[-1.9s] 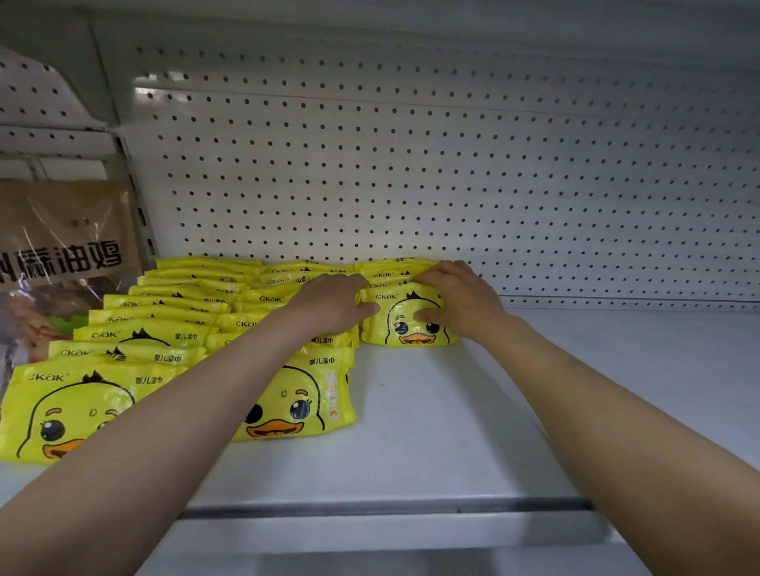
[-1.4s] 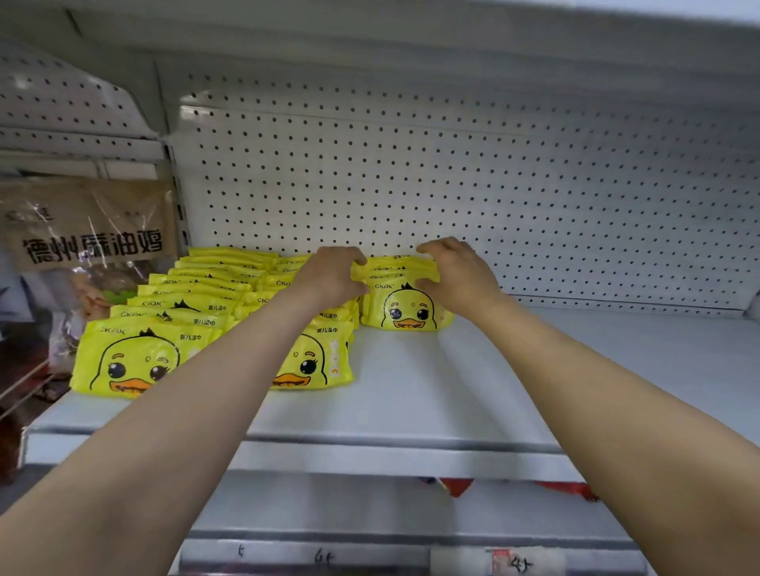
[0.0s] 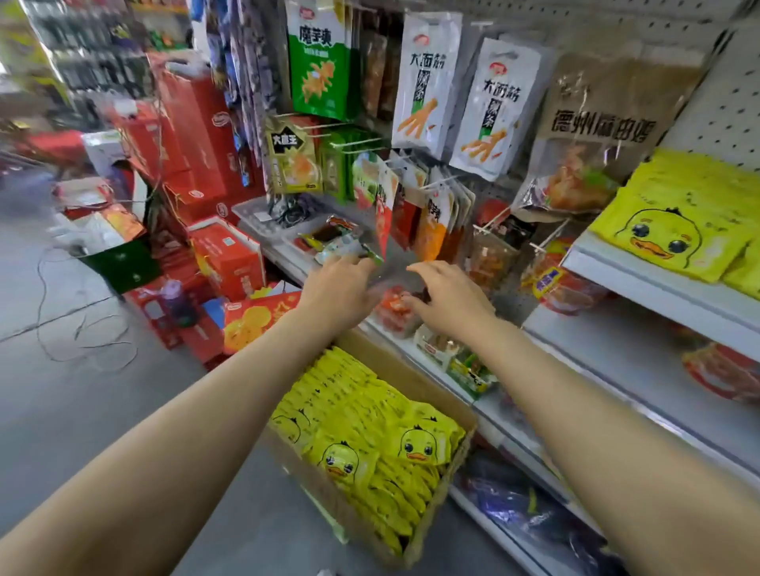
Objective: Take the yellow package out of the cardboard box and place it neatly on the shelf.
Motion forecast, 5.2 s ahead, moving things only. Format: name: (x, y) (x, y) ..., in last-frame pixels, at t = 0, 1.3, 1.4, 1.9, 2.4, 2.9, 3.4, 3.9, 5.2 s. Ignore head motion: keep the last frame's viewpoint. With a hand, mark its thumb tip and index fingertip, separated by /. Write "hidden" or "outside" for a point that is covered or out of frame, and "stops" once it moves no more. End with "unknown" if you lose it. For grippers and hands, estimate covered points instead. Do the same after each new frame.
yellow duck wipes pack: (342, 461) (342, 472) (342, 477) (352, 432) (424, 352) (743, 397) outside outside outside
yellow duck wipes pack: (422, 444) (409, 467) (407, 468) (423, 418) (494, 338) outside outside outside outside
left hand: (382, 291)/(369, 270) (337, 457)/(339, 438) (333, 457)/(338, 442) (349, 421)/(341, 415) (416, 364)/(414, 358) (676, 386)/(663, 366) outside outside outside
right hand: (402, 294)/(407, 266) (412, 448)/(419, 437) (408, 450)/(417, 442) (421, 404)/(429, 405) (493, 345)/(503, 337) outside outside outside outside

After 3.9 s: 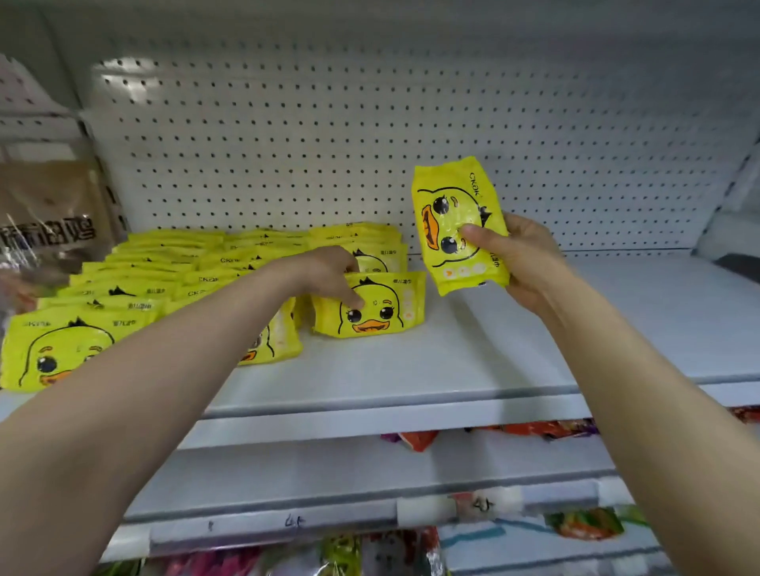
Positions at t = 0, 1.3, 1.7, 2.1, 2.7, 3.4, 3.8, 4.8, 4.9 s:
yellow duck wipes pack: (369, 305) (360, 282) (331, 281) hidden hidden hidden hidden hidden hidden
yellow duck wipes pack: (460, 226) (438, 233) (389, 274) (361, 288) (359, 290) (357, 303) stops
left hand: (367, 301)/(358, 271) (346, 278)/(334, 245) (332, 257)/(328, 234) (332, 278)/(330, 261) (329, 276)/(326, 262) (279, 328)/(263, 271) outside outside outside
right hand: (462, 234)/(463, 222) (444, 236)/(447, 219) (389, 274)/(383, 250) (363, 288)/(357, 263) (360, 297)/(354, 251) (345, 296)/(341, 254) (125, 515)/(131, 413) outside outside

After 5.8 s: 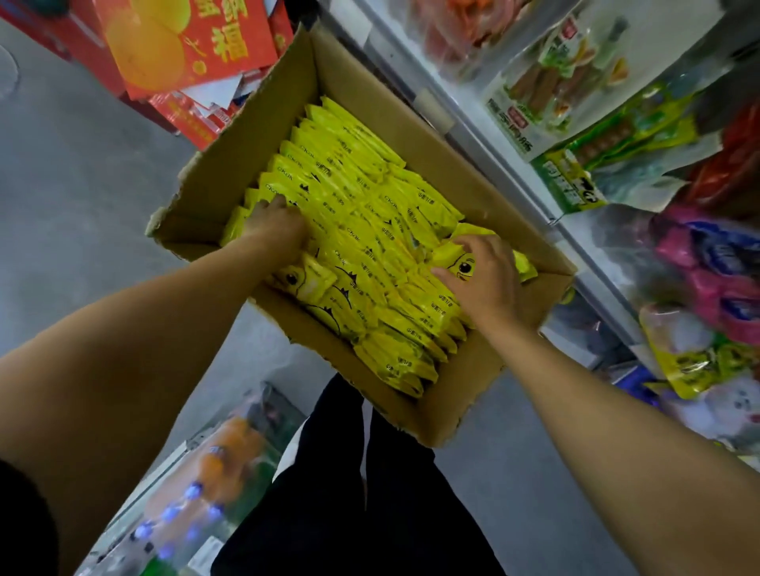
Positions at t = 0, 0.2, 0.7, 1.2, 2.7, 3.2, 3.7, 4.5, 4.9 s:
yellow duck wipes pack: (291, 272) (343, 277) (372, 297) (413, 305) hidden hidden hidden hidden hidden
yellow duck wipes pack: (473, 258) (474, 254) (467, 258) (508, 259) hidden hidden hidden outside outside
left hand: (298, 255)/(298, 242) (351, 272)/(347, 255) (378, 272)/(376, 268) (445, 279)/(410, 227) unknown
right hand: (433, 272)/(455, 245) (467, 267)/(500, 236) (475, 274)/(487, 269) (542, 268)/(543, 272) unknown

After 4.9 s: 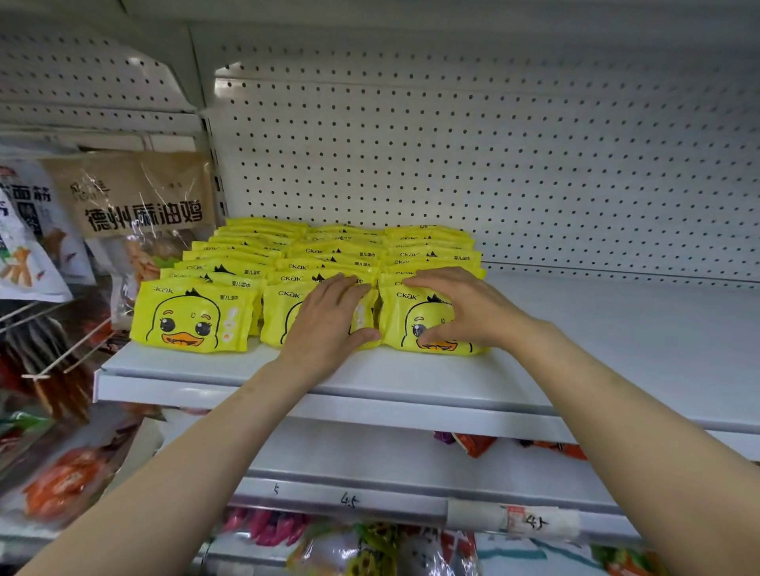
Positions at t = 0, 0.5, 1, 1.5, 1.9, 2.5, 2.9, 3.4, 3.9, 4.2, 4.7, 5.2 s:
left hand: (377, 335)/(363, 288) (378, 334)/(363, 287) (345, 327)/(337, 268) outside outside outside outside outside outside outside outside outside
right hand: (418, 341)/(405, 279) (419, 343)/(406, 278) (393, 319)/(397, 275) (54, 573)/(100, 458) outside outside outside outside outside outside outside outside

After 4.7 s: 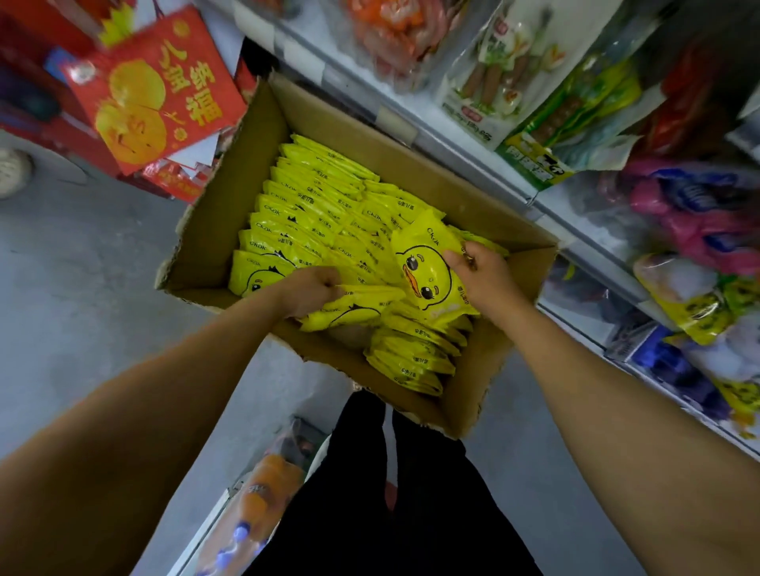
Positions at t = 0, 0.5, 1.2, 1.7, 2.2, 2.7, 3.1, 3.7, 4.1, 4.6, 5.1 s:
yellow duck wipes pack: (353, 306) (452, 332) outside hidden hidden hidden hidden hidden hidden hidden hidden
yellow duck wipes pack: (431, 267) (569, 281) hidden hidden hidden hidden hidden hidden hidden hidden hidden
left hand: (342, 289)/(333, 295) (461, 348)/(421, 285) outside unknown
right hand: (445, 249)/(450, 259) (576, 290)/(584, 281) unknown

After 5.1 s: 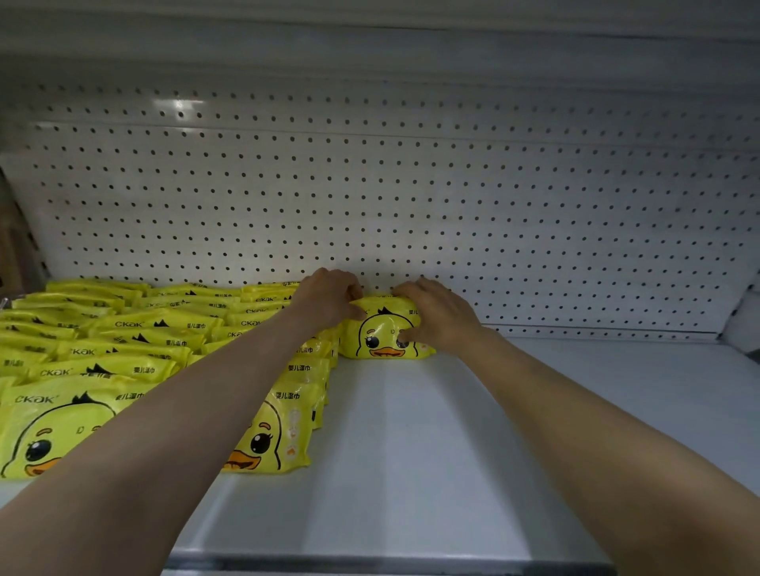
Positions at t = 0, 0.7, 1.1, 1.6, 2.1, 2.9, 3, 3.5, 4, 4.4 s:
left hand: (366, 317)/(358, 299) (349, 316)/(339, 283) (203, 415)/(183, 357) outside unknown
right hand: (398, 342)/(394, 292) (386, 299)/(401, 272) (297, 393)/(317, 341) outside outside outside outside outside outside outside

